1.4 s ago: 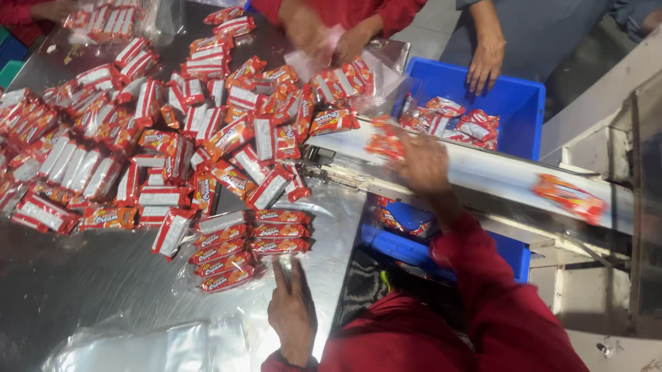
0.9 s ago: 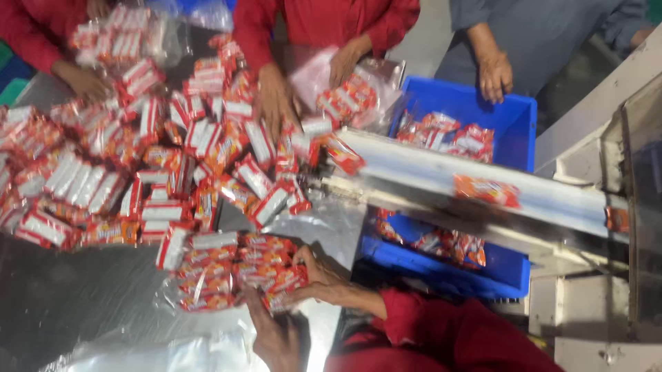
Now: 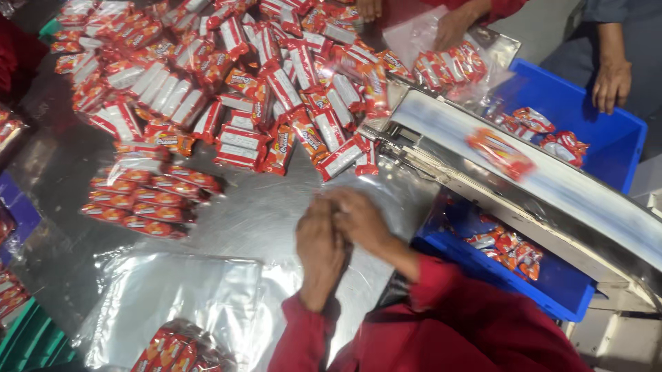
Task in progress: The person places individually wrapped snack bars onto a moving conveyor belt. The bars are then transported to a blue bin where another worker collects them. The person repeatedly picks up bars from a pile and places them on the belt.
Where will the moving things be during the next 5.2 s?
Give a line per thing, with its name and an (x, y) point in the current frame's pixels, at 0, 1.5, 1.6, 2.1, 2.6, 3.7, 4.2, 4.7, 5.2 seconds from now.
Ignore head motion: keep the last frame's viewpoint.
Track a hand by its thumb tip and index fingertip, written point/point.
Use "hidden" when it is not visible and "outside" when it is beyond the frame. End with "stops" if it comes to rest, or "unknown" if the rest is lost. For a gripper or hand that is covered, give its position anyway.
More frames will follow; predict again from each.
clear plastic bag: (346, 222) (315, 228) (310, 233) (295, 224) (273, 218) (319, 226) (322, 209) (328, 211) (327, 217)
bunch of orange snack packs: hidden (465, 138) (472, 134) (375, 214) (335, 222) (347, 225) (349, 200) (349, 200) (329, 200)
bunch of orange snack packs: hidden hidden hidden hidden hidden hidden (515, 138) (439, 176) (330, 233)
left hand: (333, 233)/(323, 202) (340, 275)/(336, 267) (335, 271)/(337, 263) (341, 244)/(341, 240) (313, 241)/(310, 233) (357, 298)/(364, 252) (362, 266)/(354, 231) (358, 259)/(345, 229) (357, 266)/(354, 226)
right hand: (336, 218)/(329, 195) (457, 159)/(471, 127) (462, 158)/(477, 127) (367, 245)/(382, 192) (337, 251)/(349, 207) (342, 240)/(343, 210) (474, 173)/(492, 142) (416, 199)/(419, 163) (346, 253)/(348, 215)

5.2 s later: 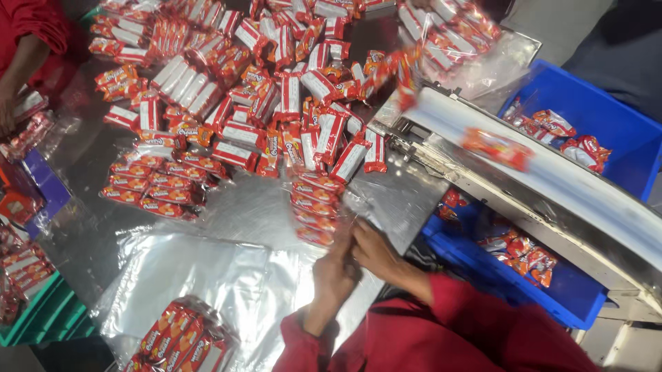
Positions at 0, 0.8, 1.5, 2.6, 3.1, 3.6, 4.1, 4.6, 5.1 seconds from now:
clear plastic bag: (321, 212) (302, 208) (297, 206) (295, 224) (299, 216) (302, 215) (303, 213) (283, 209) (229, 197)
bunch of orange snack packs: (317, 196) (293, 191) (293, 191) (293, 191) (293, 191) (293, 191) (293, 191) (257, 190) (202, 180)
bunch of orange snack packs: (316, 229) (279, 227) (279, 227) (279, 227) (279, 227) (279, 227) (279, 227) (251, 219) (192, 210)
bunch of orange snack packs: hidden (443, 93) (366, 242) (334, 211) (334, 211) (334, 211) (334, 211) (311, 202) (257, 193)
bunch of orange snack packs: hidden hidden hidden hidden hidden (488, 140) (414, 106) (321, 237) (244, 224)
left hand: (351, 261)/(348, 221) (332, 255)/(329, 216) (330, 253)/(300, 221) (329, 274)/(341, 242) (325, 262)/(330, 241) (330, 266)/(340, 243) (323, 255)/(321, 235) (313, 256)/(288, 227) (305, 251)/(288, 217)
right hand: (341, 248)/(343, 210) (426, 118)/(431, 92) (382, 258)/(354, 229) (491, 147)/(496, 126) (358, 102)/(367, 77) (436, 144)/(447, 99) (405, 136)/(424, 106) (321, 241)/(340, 218) (305, 214)/(296, 211)

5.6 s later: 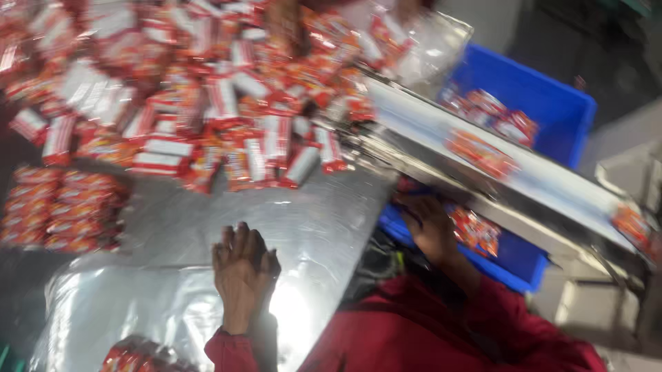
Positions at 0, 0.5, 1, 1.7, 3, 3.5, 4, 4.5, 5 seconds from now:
clear plastic bag: hidden (263, 230) (252, 238) (233, 227) (276, 220) (268, 220) (264, 222) (262, 229) (251, 237)
bunch of orange snack packs: hidden (429, 125) (474, 108) (295, 216) (280, 208) (280, 208) (253, 206) (245, 210) (231, 214)
bunch of orange snack packs: hidden hidden hidden hidden (382, 102) (299, 231) (239, 239) (232, 249) (218, 255)
left hand: (277, 243)/(267, 221) (304, 250)/(305, 240) (294, 257)/(297, 253) (245, 249)/(239, 245) (294, 257)/(281, 239) (306, 261)/(288, 232) (307, 275)/(304, 234) (292, 236)/(286, 210) (295, 247)/(290, 225)
right hand: (401, 217)/(400, 200) (420, 144)/(430, 114) (443, 140)/(462, 101) (312, 237)/(308, 196) (369, 122)/(376, 87) (303, 255)/(304, 217) (296, 264)/(283, 247) (475, 162)/(503, 119) (400, 98)/(407, 68)

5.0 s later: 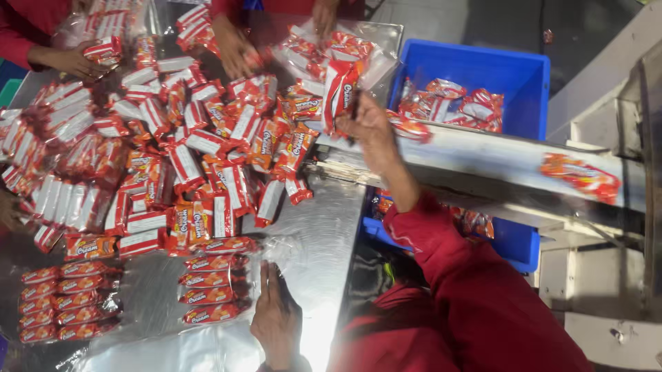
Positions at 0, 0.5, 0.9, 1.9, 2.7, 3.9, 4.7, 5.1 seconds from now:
clear plastic bag: (233, 281) (230, 284) (231, 282) (241, 269) (186, 291) (208, 295) (241, 262) (229, 262)
red and white snack pack: (339, 95) (364, 62) (364, 62) hidden hidden hidden hidden hidden
bunch of orange snack packs: hidden hidden (354, 119) (303, 273) (263, 254) stops
bunch of orange snack packs: hidden hidden hidden hidden hidden (242, 216) (289, 297) (295, 305)
left hand: (278, 281)/(270, 261) (283, 300)/(253, 268) (276, 304)/(272, 276) (285, 299)/(265, 268) (265, 307)/(244, 284) (277, 326)/(268, 285) (281, 288)/(281, 252) (271, 301)/(253, 264)
right hand: (342, 117)/(342, 85) (375, 143)/(366, 131) (362, 145)/(351, 123) (311, 287)/(296, 256) (197, 164)/(180, 124) (264, 233)/(245, 212) (309, 302)/(274, 270) (306, 305)/(281, 279)

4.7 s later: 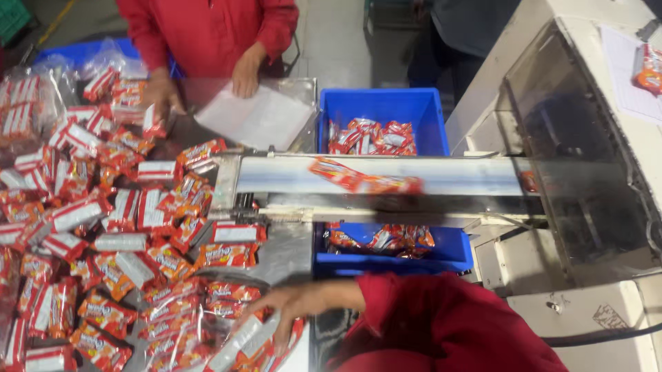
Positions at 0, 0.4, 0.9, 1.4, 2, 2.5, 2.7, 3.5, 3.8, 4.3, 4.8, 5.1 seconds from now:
clear plastic bag: (197, 322) (181, 326) (145, 357) (150, 363) outside stops
clear plastic bag: hidden hidden hidden hidden hidden hidden hidden (206, 368) (204, 348) (188, 369) (228, 326) (234, 302)
bunch of orange snack packs: (172, 305) (172, 305) (172, 305) (137, 341) hidden hidden hidden hidden hidden hidden hidden hidden
bunch of orange snack packs: (174, 346) (174, 346) (174, 346) (145, 371) hidden hidden hidden hidden hidden hidden hidden hidden
bunch of orange snack packs: (232, 300) (232, 300) (232, 300) (217, 290) hidden hidden hidden hidden hidden hidden hidden hidden
bunch of orange snack packs: (253, 344) (257, 352) (224, 347) outside outside stops
bunch of orange snack packs: hidden hidden hidden hidden hidden hidden hidden (273, 162) (225, 315) (247, 334) (240, 315) (244, 287)
left hand: (245, 340)/(240, 301) (236, 357)/(210, 322) (260, 360)/(208, 334) (259, 366)/(236, 324) outside outside outside outside (255, 330)/(247, 321) (229, 355)/(197, 341) (300, 341)/(280, 310) (270, 326)/(262, 313)
right hand: (276, 345)/(234, 321) (273, 349)/(243, 329) (250, 340)/(245, 298) (256, 335)/(217, 313) (277, 321)/(256, 311) (274, 219)/(261, 180) (262, 209)/(246, 173) (294, 189)/(285, 144) (261, 333)/(239, 284) (267, 318)/(244, 308) (259, 322)/(245, 281) (292, 282)/(276, 256)

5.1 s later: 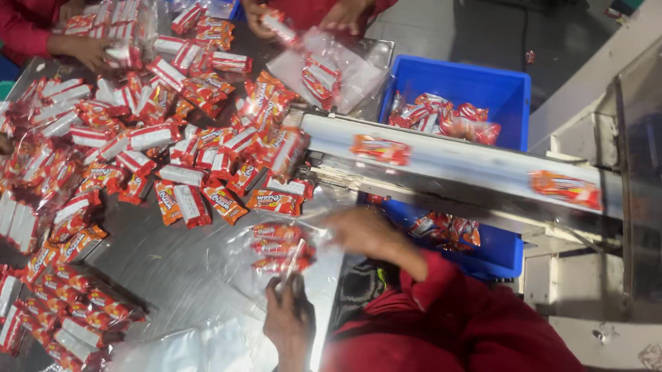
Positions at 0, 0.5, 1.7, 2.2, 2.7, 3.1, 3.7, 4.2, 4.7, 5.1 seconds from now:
clear plastic bag: (267, 253) (270, 245) (214, 253) (215, 265) (218, 275) (218, 271) (237, 264) (226, 262) (218, 267) (210, 260)
bunch of orange snack packs: (281, 248) (281, 248) (188, 240) (188, 254) stops
bunch of orange snack packs: hidden (402, 139) (183, 276) (182, 295) stops
bunch of orange snack packs: hidden hidden hidden hidden (339, 194) (331, 117) (311, 143) (270, 268) (242, 251) (242, 251)
left hand: (296, 284)/(290, 271) (292, 283)/(281, 268) (282, 295)/(264, 256) (273, 311)/(256, 271) (262, 312)/(224, 283) (261, 321)/(240, 286) (276, 326)/(273, 298) (287, 311)/(262, 272) (266, 285)/(247, 267) (268, 295)/(256, 274)
right hand: (325, 248)/(313, 220) (399, 162)/(405, 139) (267, 282)/(258, 273) (227, 224)/(216, 208) (351, 207)/(350, 200) (340, 128)/(336, 107) (340, 147)/(326, 113) (293, 279)/(285, 248) (313, 218)/(314, 195) (398, 147)/(404, 120)

